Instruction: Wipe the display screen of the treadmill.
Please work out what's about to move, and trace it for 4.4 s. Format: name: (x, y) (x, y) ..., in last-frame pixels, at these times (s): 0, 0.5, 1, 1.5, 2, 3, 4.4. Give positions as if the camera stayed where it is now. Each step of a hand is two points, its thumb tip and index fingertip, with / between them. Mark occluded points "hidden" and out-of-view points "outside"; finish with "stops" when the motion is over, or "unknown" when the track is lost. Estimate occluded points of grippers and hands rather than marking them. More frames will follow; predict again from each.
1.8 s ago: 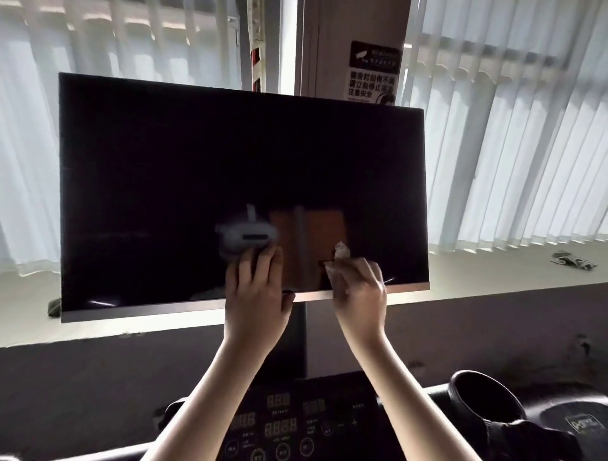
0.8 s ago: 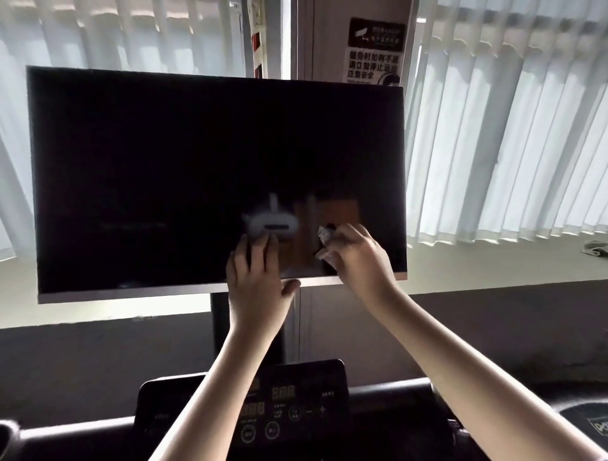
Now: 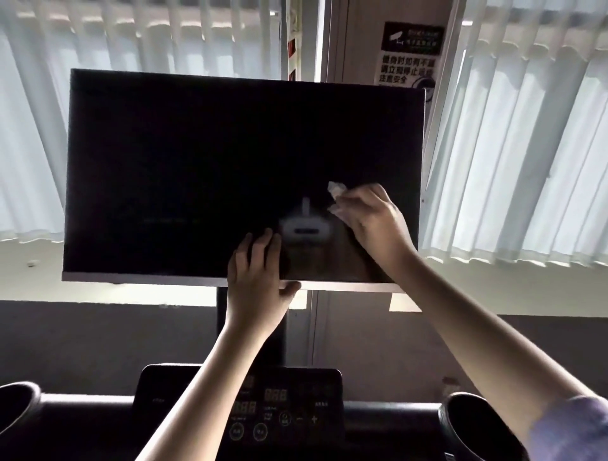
crumpled white wipe: (337, 195) (329, 211) (323, 218) (334, 180) (348, 134) (349, 106) (334, 259)
left hand: (292, 290)/(271, 242) (312, 285)/(274, 238) (311, 288)/(287, 242) (315, 284)/(287, 243) stops
right hand: (341, 212)/(335, 204) (336, 224)/(327, 224) (328, 231)/(326, 223) (337, 190)/(336, 184) (347, 147)/(346, 139) (347, 117)/(347, 111) (353, 267)/(340, 271)

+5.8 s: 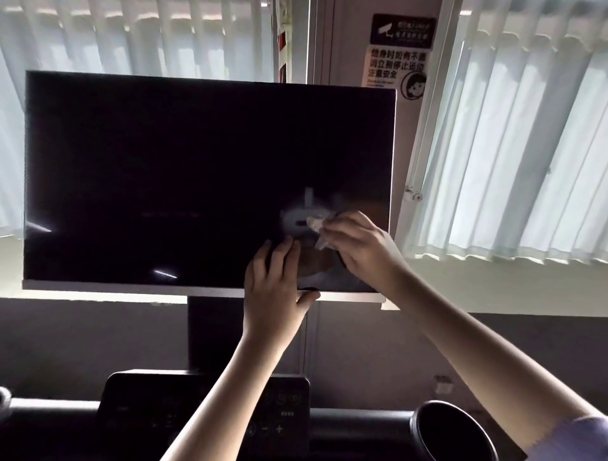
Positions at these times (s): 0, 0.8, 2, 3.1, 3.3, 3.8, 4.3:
crumpled white wipe: (317, 229) (329, 113) (347, 167) (338, 259) (343, 271) (360, 267) (348, 255)
left hand: (313, 295)/(290, 246) (314, 294)/(292, 246) (314, 292)/(291, 247) (315, 290)/(290, 246) (315, 292)/(290, 247) (317, 294)/(297, 248) (327, 294)/(305, 248)
right hand: (333, 236)/(321, 235) (330, 128)/(327, 120) (358, 176)/(346, 173) (356, 272)/(342, 265) (364, 279)/(349, 277) (381, 281)/(364, 272) (373, 267)/(354, 259)

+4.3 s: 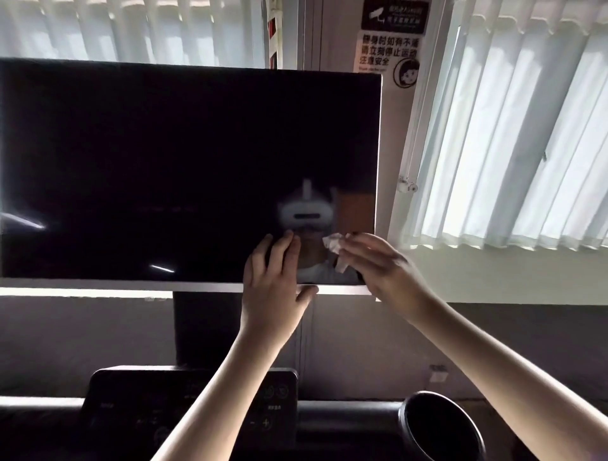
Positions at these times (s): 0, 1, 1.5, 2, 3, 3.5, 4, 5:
crumpled white wipe: (334, 247) (360, 125) (351, 80) (362, 91) (360, 161) (359, 198) (357, 240) (371, 301)
left hand: (313, 288)/(290, 241) (312, 291)/(290, 245) (312, 290)/(291, 245) (312, 287)/(291, 245) (310, 287)/(289, 248) (307, 291)/(289, 250) (311, 292)/(290, 255) (308, 324)/(292, 284)
right hand: (360, 259)/(341, 251) (370, 137)/(354, 129) (355, 92)/(345, 76) (375, 106)/(363, 99) (373, 174)/(360, 166) (372, 210)/(360, 202) (372, 247)/(357, 243) (379, 308)/(369, 306)

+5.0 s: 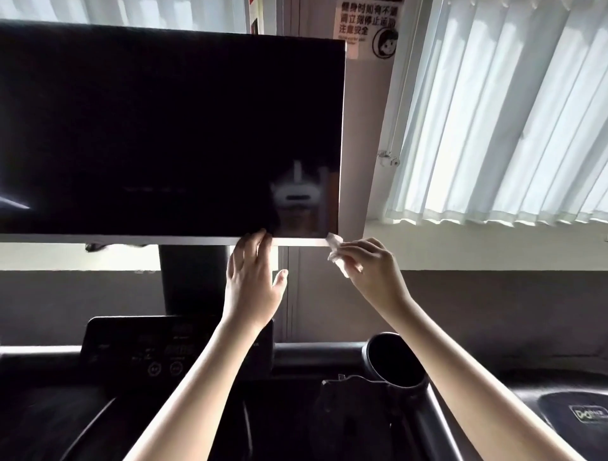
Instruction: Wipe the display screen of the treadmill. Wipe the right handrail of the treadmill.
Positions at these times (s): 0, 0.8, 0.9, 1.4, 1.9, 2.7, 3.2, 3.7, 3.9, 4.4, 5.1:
crumpled white wipe: (336, 252) (402, 437) (401, 446) outside (432, 429) (420, 429) (431, 402) (427, 414) (431, 446) outside outside
left hand: (281, 273)/(267, 238) (277, 407)/(279, 368) (281, 422)/(284, 382) outside outside/(406, 458) outside/(399, 458) outside/(399, 459) outside/(396, 457) outside/(398, 460) stops
right hand: (343, 258)/(335, 255) (412, 438)/(404, 426) (414, 452)/(407, 438) outside (437, 433)/(432, 434) (433, 453)/(425, 438) (438, 401)/(436, 407) (438, 429)/(434, 413) outside/(435, 452) outside outside

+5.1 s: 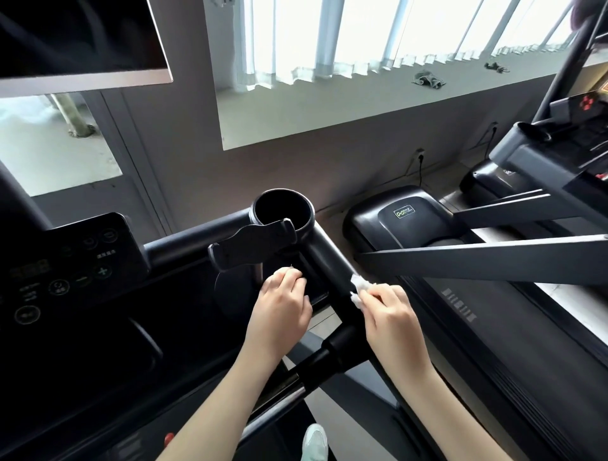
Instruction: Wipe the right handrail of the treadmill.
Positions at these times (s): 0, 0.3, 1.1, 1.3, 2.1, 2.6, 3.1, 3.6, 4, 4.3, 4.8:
crumpled white wipe: (359, 288) (348, 273) (345, 310) (344, 293) (361, 301) (372, 335) (384, 328) (387, 320) (391, 329) (388, 335) (406, 347)
left hand: (304, 295)/(301, 289) (304, 295)/(300, 289) (303, 296)/(298, 291) (304, 295)/(298, 289) (342, 335)/(321, 306) (340, 336)/(320, 307) (345, 338)/(326, 307) (345, 338)/(325, 308) (344, 338)/(325, 306) (348, 338)/(331, 299) (371, 328)/(369, 297)
right hand: (362, 302)/(362, 290) (353, 285)/(349, 272) (362, 328)/(352, 327) (358, 313)/(345, 294) (372, 313)/(365, 301) (383, 357)/(372, 337) (394, 345)/(392, 326) (393, 319)/(386, 308) (399, 332)/(394, 318) (398, 361)/(391, 335) (411, 363)/(412, 340)

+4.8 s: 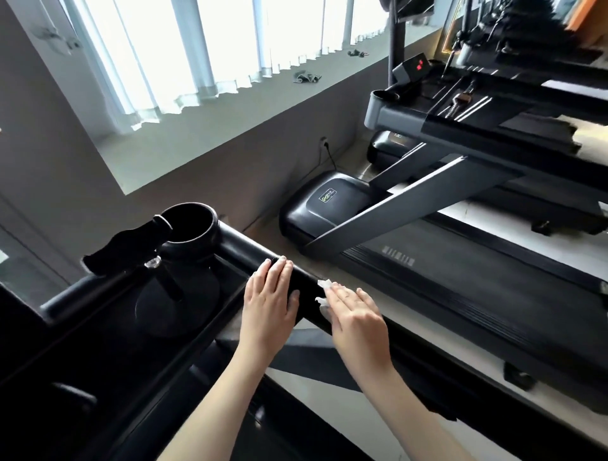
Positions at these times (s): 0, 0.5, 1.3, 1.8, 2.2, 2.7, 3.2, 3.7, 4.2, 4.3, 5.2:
crumpled white wipe: (324, 292) (323, 296) (343, 306) (350, 304) (364, 313) (342, 307) (357, 319) (407, 345) (402, 338) (383, 335) (425, 357)
left hand: (293, 290)/(286, 266) (292, 289)/(286, 266) (302, 295)/(299, 270) (310, 291)/(304, 274) (309, 292)/(309, 273) (315, 297)/(315, 274) (315, 298)/(314, 277) (344, 309)/(342, 291) (344, 308)/(341, 292) (344, 308)/(341, 291) (354, 311)/(348, 292)
right hand: (330, 302)/(328, 285) (328, 297)/(332, 282) (350, 307)/(355, 293) (356, 309)/(360, 296) (372, 316)/(375, 306) (350, 308)/(357, 294) (370, 326)/(372, 307) (420, 340)/(420, 330) (413, 332)/(418, 328) (395, 332)/(401, 322) (437, 356)/(440, 339)

